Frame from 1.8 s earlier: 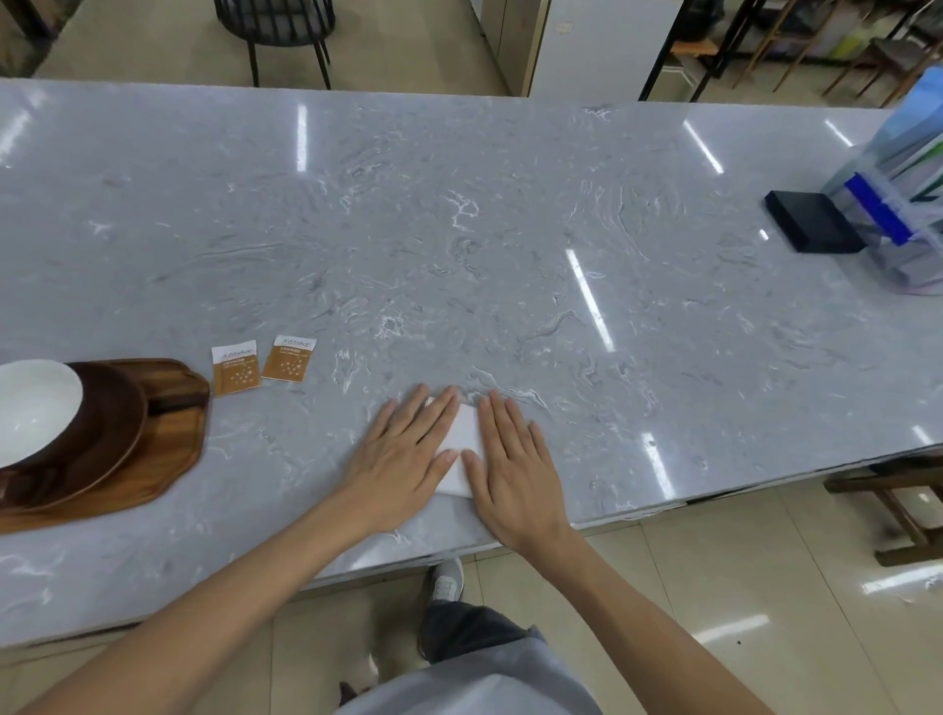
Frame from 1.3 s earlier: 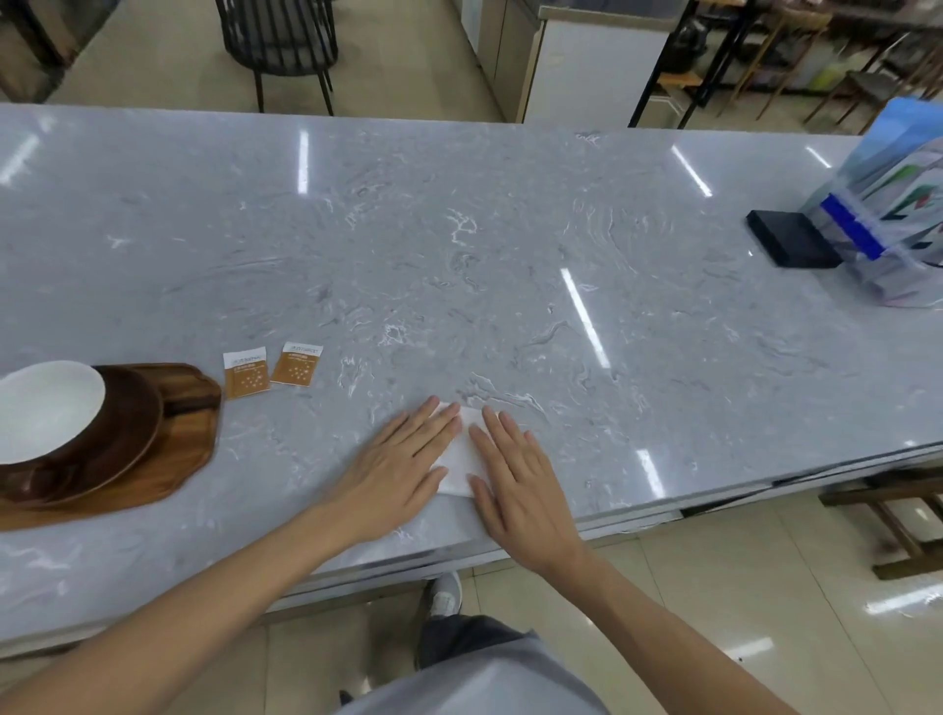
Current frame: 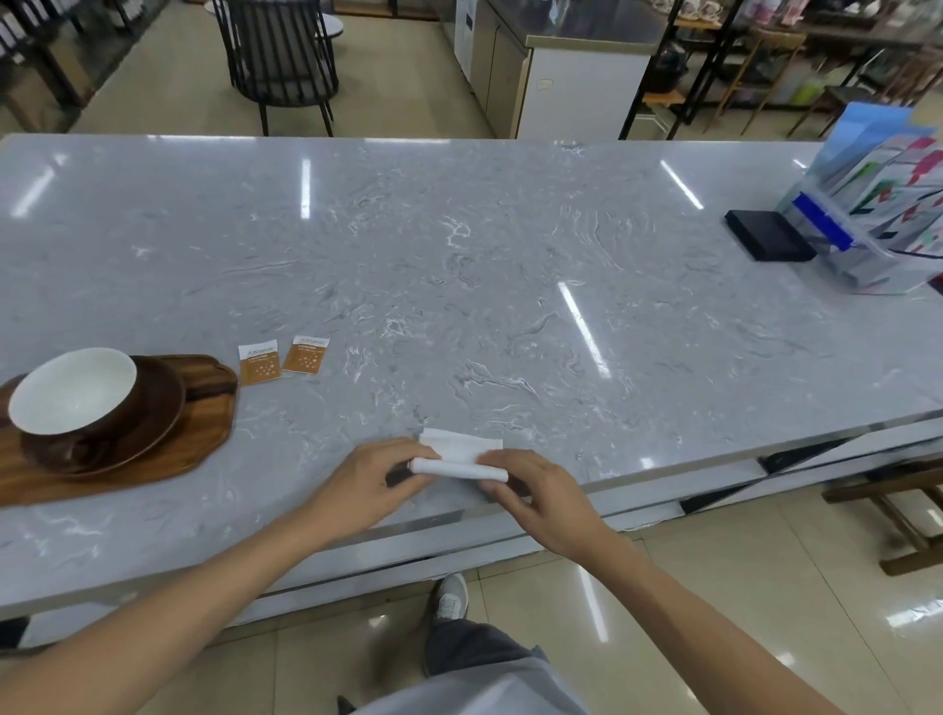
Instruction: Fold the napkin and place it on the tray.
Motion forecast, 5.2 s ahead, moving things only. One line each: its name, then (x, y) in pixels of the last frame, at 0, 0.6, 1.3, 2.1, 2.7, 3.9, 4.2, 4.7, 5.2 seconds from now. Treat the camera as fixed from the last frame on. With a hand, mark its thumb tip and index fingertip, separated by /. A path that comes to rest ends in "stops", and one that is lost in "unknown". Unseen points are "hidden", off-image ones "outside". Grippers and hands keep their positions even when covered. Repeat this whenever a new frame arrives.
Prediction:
white paper napkin: (458, 457) (461, 443) (456, 449) (460, 457) (454, 508) (69, 646) outside outside outside
left hand: (430, 476)/(443, 461) (433, 436)/(443, 408) (445, 451)/(451, 419) (446, 459)/(445, 419) (432, 511)/(431, 476) (17, 648)/(18, 622) outside outside outside
right hand: (487, 480)/(479, 462) (497, 428)/(494, 414) (469, 450)/(474, 417) (484, 461)/(488, 430) (481, 513)/(484, 485) (132, 643)/(106, 626) (9, 576)/outside outside outside

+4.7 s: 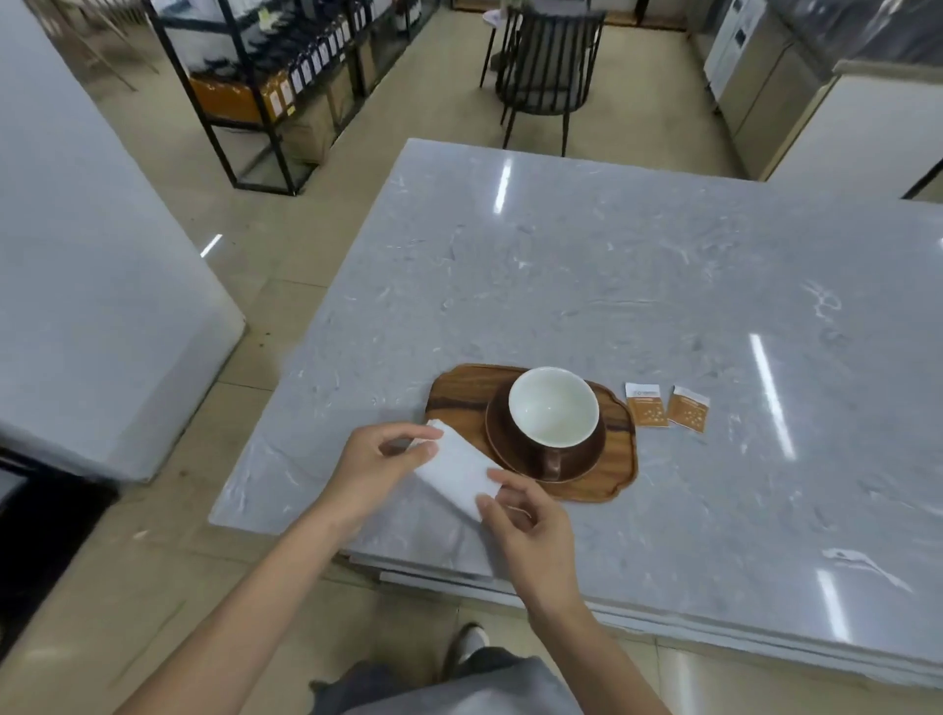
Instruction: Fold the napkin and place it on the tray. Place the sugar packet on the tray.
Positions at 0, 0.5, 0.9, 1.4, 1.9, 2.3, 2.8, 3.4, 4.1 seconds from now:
white paper napkin: (455, 467) (459, 432) (467, 423) stops
orange and white sugar packet: (645, 404) (645, 404) (645, 404) (645, 404) (645, 404) (645, 404) (644, 403) (716, 355) (679, 407)
left hand: (433, 448)/(440, 436) (455, 404)/(470, 395) (466, 397)/(486, 393) (465, 382)/(490, 371) (517, 317)/(538, 313) (590, 330)/(603, 331) (626, 332)/(626, 332) (705, 362)/(705, 357) (678, 407)/(679, 401)
right hand: (482, 496)/(487, 476) (445, 473)/(475, 454) (440, 454)/(472, 439) (438, 448)/(463, 432) (623, 408)/(617, 394) (683, 398)/(684, 387) (649, 406)/(656, 385) (726, 351)/(720, 354) (689, 403)/(711, 395)

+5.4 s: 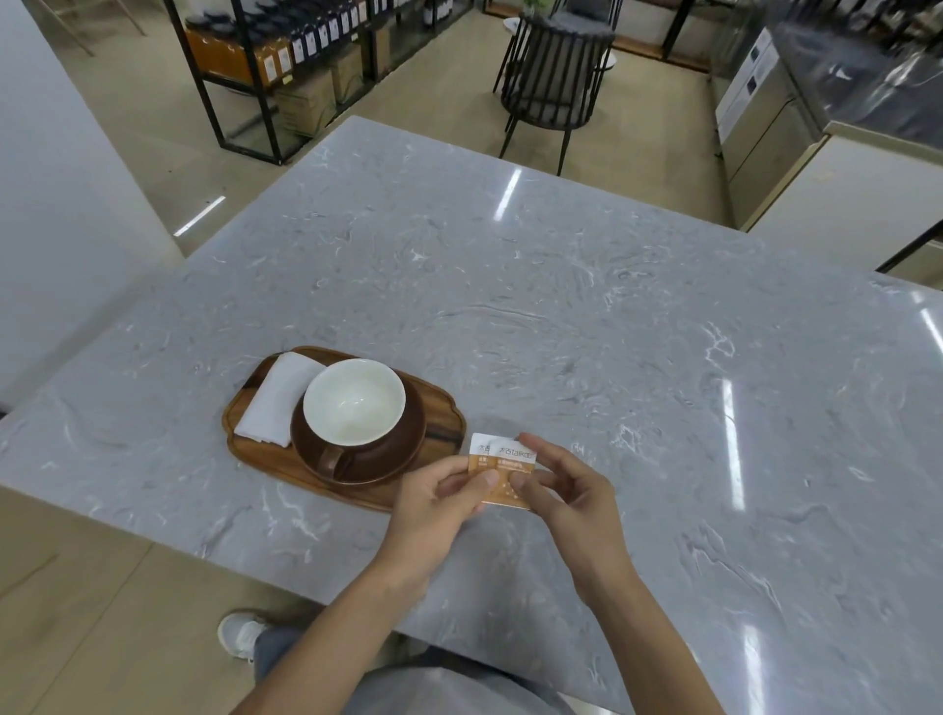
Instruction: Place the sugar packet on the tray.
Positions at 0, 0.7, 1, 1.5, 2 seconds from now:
orange and white sugar packet: (491, 469) (487, 485) (464, 470) (436, 455) (431, 452)
orange and white sugar packet: (505, 472) (492, 485) (466, 470) (438, 455) (432, 452)
left hand: (494, 475)/(499, 455) (485, 495)/(481, 471) (447, 493)/(432, 469) (410, 496)/(406, 470) (412, 501)/(414, 474)
right hand: (513, 480)/(520, 438) (508, 477)/(505, 460) (478, 466)/(480, 454) (449, 447)/(462, 434) (439, 447)/(453, 434)

